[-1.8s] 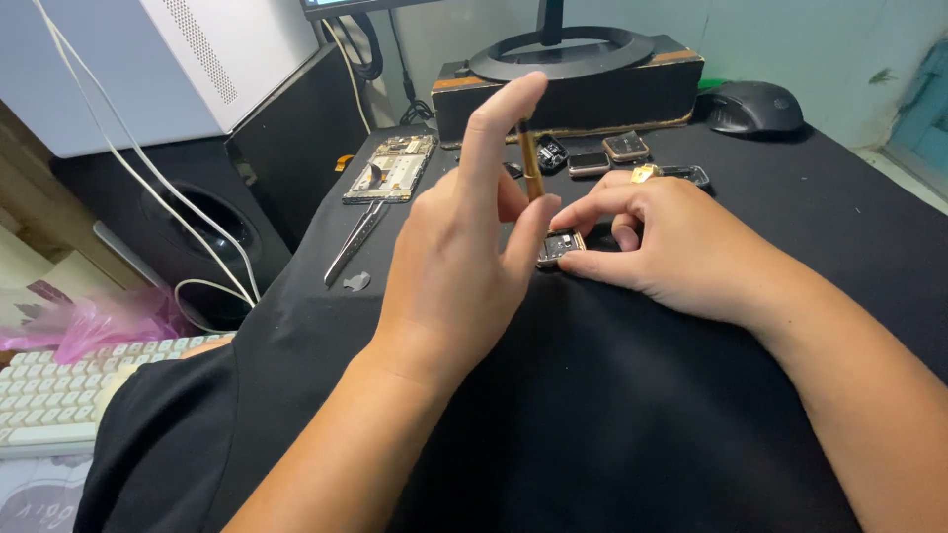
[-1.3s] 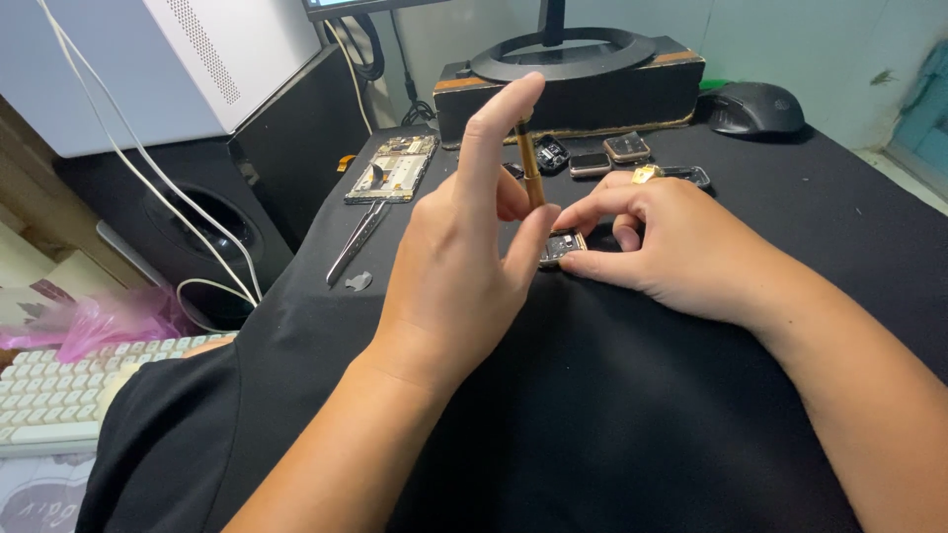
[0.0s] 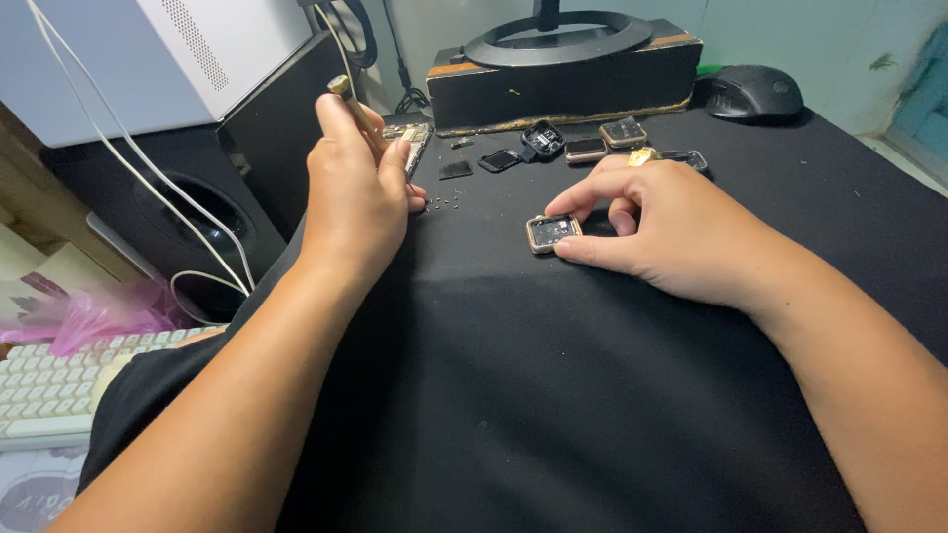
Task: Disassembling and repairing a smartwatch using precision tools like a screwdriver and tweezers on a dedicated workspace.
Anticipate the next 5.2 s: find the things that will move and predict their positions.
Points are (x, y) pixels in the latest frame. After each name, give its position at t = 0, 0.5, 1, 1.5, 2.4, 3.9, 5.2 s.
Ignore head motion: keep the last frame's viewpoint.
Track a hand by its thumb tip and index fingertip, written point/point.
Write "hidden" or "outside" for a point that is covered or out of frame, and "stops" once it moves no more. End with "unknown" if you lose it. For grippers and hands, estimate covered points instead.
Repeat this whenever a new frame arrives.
gold precision screwdriver: (373, 136) (497, 147) (515, 160) (549, 149) (541, 149) (551, 150) (459, 125)
left hand: (397, 139)/(374, 132) (521, 175)/(457, 58) (536, 190)/(500, 67) (547, 184)/(560, 49) (542, 177)/(546, 59) (551, 181)/(556, 48) (483, 158)/(439, 67)

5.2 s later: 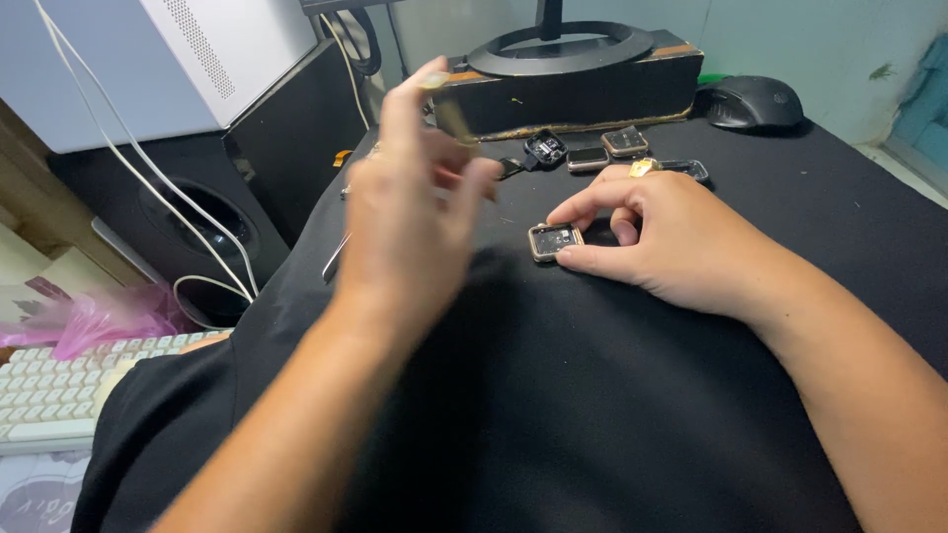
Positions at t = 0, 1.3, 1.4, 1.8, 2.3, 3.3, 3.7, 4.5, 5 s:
gold precision screwdriver: (464, 136) (518, 162) (519, 162) (557, 156) (564, 150) (553, 153) (551, 151) (535, 155) (395, 143)
left hand: (488, 169)/(445, 80) (529, 181)/(494, 76) (531, 182)/(497, 77) (561, 186)/(571, 66) (555, 174)/(571, 59) (559, 180)/(559, 55) (549, 178)/(553, 54) (554, 184)/(513, 56) (415, 144)/(396, 141)

